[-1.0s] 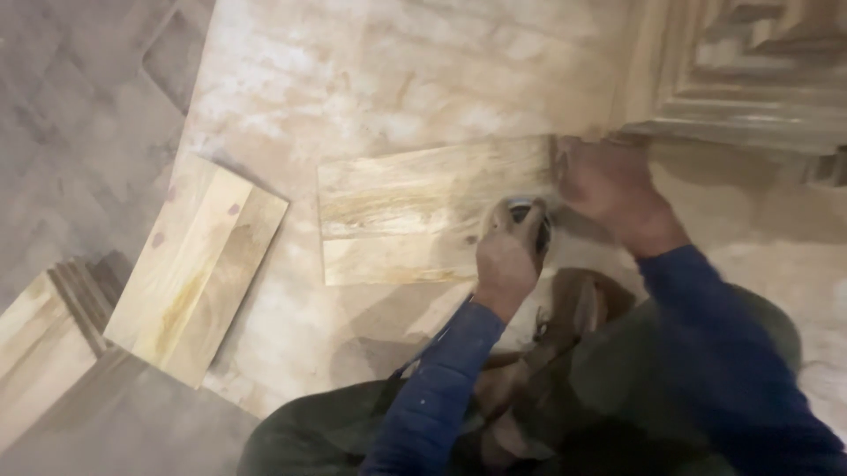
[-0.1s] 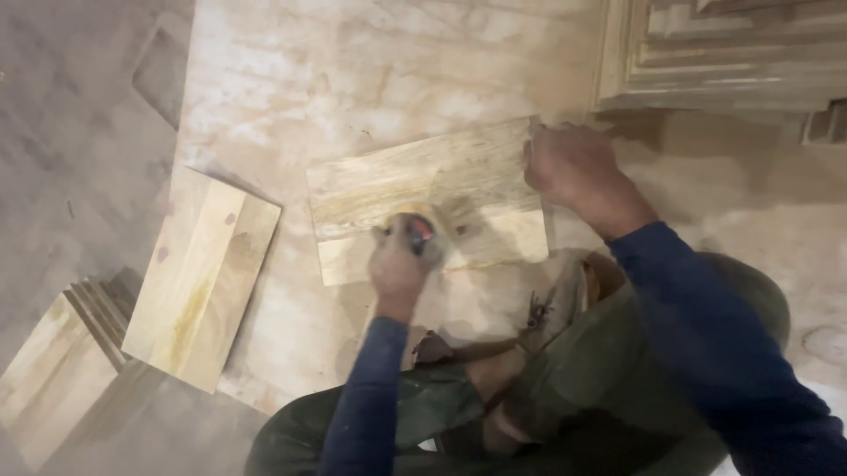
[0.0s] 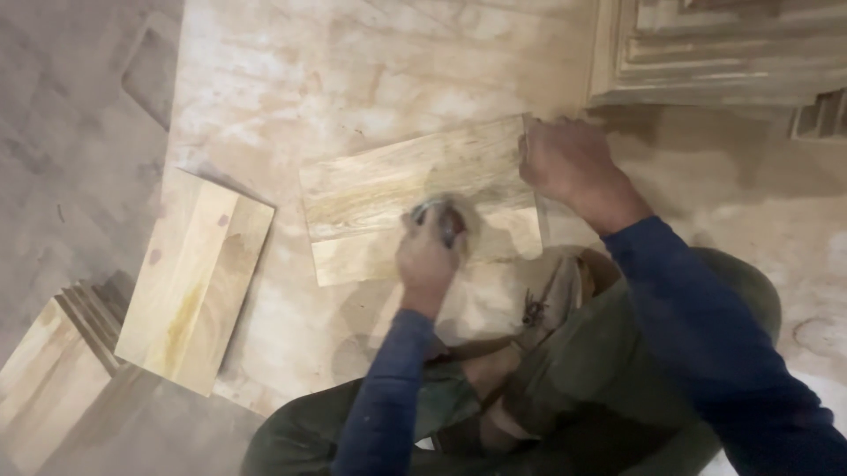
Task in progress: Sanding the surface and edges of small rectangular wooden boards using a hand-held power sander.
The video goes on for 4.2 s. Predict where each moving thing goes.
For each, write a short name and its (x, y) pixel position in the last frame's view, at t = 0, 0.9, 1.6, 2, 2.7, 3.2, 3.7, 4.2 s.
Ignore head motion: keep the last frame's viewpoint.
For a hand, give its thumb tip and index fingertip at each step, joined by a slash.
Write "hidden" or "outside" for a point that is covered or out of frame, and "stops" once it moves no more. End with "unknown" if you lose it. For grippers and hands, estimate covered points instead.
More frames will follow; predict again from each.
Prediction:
hand-held power sander: (442, 223) (332, 275) (498, 243) (366, 281) (300, 319) (298, 321) (302, 321) (294, 315)
rectangular wooden board with grooves on one side: (418, 201) (423, 204) (414, 211) (426, 208) (401, 240) (360, 266) (390, 192) (403, 151)
left hand: (465, 238)/(439, 210) (348, 286)/(312, 263) (508, 257)/(508, 228) (381, 300)/(358, 268) (287, 311)/(276, 307) (306, 327)/(274, 314) (289, 307)/(271, 306) (280, 303)/(268, 303)
right hand: (526, 149)/(532, 141) (517, 153)/(540, 154) (512, 152)/(535, 155) (525, 169)/(541, 160) (452, 197)/(463, 192) (457, 287)/(411, 293) (486, 212)/(485, 156) (479, 141)/(533, 140)

